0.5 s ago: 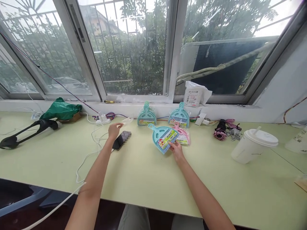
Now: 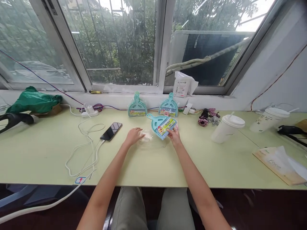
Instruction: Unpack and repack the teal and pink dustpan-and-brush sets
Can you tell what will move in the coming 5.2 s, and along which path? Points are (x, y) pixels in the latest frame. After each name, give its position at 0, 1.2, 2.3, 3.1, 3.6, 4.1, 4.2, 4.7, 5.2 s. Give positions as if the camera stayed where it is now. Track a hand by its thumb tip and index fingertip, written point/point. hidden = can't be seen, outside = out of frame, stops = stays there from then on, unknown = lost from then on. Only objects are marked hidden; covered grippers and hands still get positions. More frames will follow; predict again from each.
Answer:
teal dustpan and brush set: (161, 125) (155, 131) (153, 125) (159, 129) (157, 128) stops
colorful paper label strip: (166, 127) (159, 130) (157, 129) (161, 134) (159, 133) (161, 130) stops
clear plastic bag: (149, 139) (136, 126) (147, 120) (156, 128) (155, 128) (152, 126) (151, 124) stops
left hand: (144, 135)/(143, 130) (136, 129)/(136, 126) (152, 132)/(148, 124) (155, 135)/(149, 125) (152, 134)/(146, 125) (154, 134)/(145, 125) (153, 133)/(141, 124) (150, 132)/(150, 132) (152, 133)/(152, 135)
right hand: (167, 129)/(169, 127) (161, 132)/(162, 129) (157, 132)/(159, 130) (166, 128)/(166, 129) (166, 127)/(164, 128) (163, 129)/(165, 128) (163, 129)/(165, 128) (162, 130)/(164, 129) (161, 131)/(163, 130)

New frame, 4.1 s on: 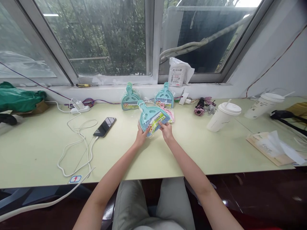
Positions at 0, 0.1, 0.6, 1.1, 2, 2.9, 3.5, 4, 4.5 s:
teal dustpan and brush set: (153, 119) (153, 118) (152, 119) (151, 120) (153, 119) (154, 116) (147, 121) (135, 131) (145, 121)
colorful paper label strip: (156, 123) (156, 122) (154, 123) (154, 123) (156, 122) (155, 121) (150, 125) (141, 134) (147, 126)
clear plastic bag: (145, 119) (143, 117) (142, 115) (143, 116) (146, 117) (147, 120) (140, 124) (142, 126) (143, 129)
left hand: (149, 127)/(139, 119) (148, 126)/(134, 119) (144, 126)/(145, 126) (146, 126)/(147, 129) (151, 130)/(151, 130) (150, 127)/(151, 123) (120, 119)/(135, 114) unknown
right hand: (158, 122)/(160, 120) (158, 122)/(160, 121) (157, 123)/(159, 122) (156, 124)/(158, 123) (157, 124)/(160, 123) (159, 122)/(161, 120) (155, 124)/(155, 122) (145, 131)/(145, 128) (152, 125)/(153, 123)

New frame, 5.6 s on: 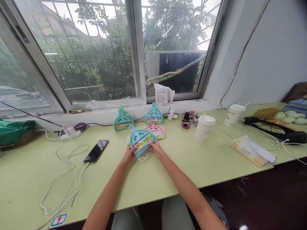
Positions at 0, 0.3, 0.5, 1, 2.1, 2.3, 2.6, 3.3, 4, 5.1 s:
teal dustpan and brush set: (141, 141) (132, 140) (136, 141) (139, 142) (138, 136) (131, 134) (121, 126) (121, 120) (122, 120) (124, 122)
colorful paper label strip: (143, 144) (134, 143) (137, 146) (140, 145) (138, 142) (132, 140) (124, 133) (123, 127) stops
clear plastic bag: (141, 147) (134, 145) (136, 145) (139, 144) (138, 138) (131, 136) (121, 127) (121, 122) (122, 121) (124, 124)
pink dustpan: (155, 131) (155, 131) (155, 131) (155, 131) (155, 131) (155, 131) (155, 131) (155, 131) (155, 131) (145, 147)
pink brush with white bristles: (155, 131) (155, 131) (155, 131) (155, 131) (155, 131) (155, 131) (155, 131) (155, 131) (155, 131) (146, 147)
colorful paper label strip: (159, 137) (159, 137) (159, 137) (159, 137) (159, 137) (159, 137) (159, 137) (159, 137) (159, 137) (152, 153)
clear plastic bag: (156, 133) (156, 133) (156, 133) (156, 133) (156, 133) (156, 133) (156, 133) (156, 133) (156, 133) (147, 149)
left hand: (138, 148)/(135, 143) (128, 146)/(127, 142) (131, 147)/(131, 143) (136, 148)/(134, 143) (129, 144)/(126, 143) (123, 141)/(119, 138) (117, 135)/(116, 133) (117, 126)/(115, 126) (118, 125)/(111, 124) (138, 143)/(139, 141)
right hand: (147, 143)/(149, 143) (148, 145)/(147, 138) (147, 145)/(144, 142) (148, 143)/(147, 143) (147, 142)/(151, 139) (141, 139)/(143, 135) (134, 132)/(133, 126) (131, 123)/(134, 118) (129, 124)/(135, 118) (158, 138)/(157, 138)

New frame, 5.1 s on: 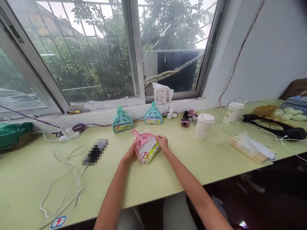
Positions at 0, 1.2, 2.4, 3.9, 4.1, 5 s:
pink dustpan: (145, 146) (136, 136) (145, 141) (141, 152) (137, 141) (132, 153)
pink brush with white bristles: (145, 146) (138, 136) (147, 141) (144, 151) (140, 147) (162, 150)
colorful paper label strip: (152, 152) (173, 136) stops
clear plastic bag: (146, 148) (139, 142) hidden (70, 152) stops
left hand: (138, 142)/(139, 140) (132, 139)/(131, 134) unknown
right hand: (157, 137)/(156, 137) (151, 137)/(151, 137) (152, 137)/(155, 135) (143, 140)/(145, 142) (140, 137)/(143, 140) (157, 146)/(159, 143)

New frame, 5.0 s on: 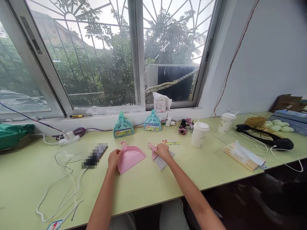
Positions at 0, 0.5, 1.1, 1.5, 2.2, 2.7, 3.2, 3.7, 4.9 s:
pink dustpan: (130, 158) (147, 157) (147, 157) (148, 156) (148, 156) (150, 157) (134, 146) (139, 145) (148, 146)
pink brush with white bristles: (160, 157) (146, 153) (147, 154) (147, 154) (147, 154) (149, 158) (135, 146) (140, 146) (148, 146)
colorful paper label strip: (171, 142) (171, 142) (171, 142) (171, 142) (171, 142) (171, 142) (166, 143) (150, 139) (151, 146)
left hand: (122, 150)/(122, 152) (137, 154)/(137, 157) (134, 154)/(138, 153) (138, 157)/(142, 156) (138, 159)/(142, 157) (139, 151)/(137, 144) (132, 147)/(129, 146) (134, 145)/(136, 143) (101, 151)/(99, 149)
right hand: (156, 151)/(158, 149) (142, 152)/(142, 152) (144, 153)/(144, 154) (145, 155)/(144, 155) (144, 155)/(144, 155) (145, 150)/(146, 149) (166, 144)/(167, 142) (151, 144)/(151, 136) (153, 147)/(155, 144)

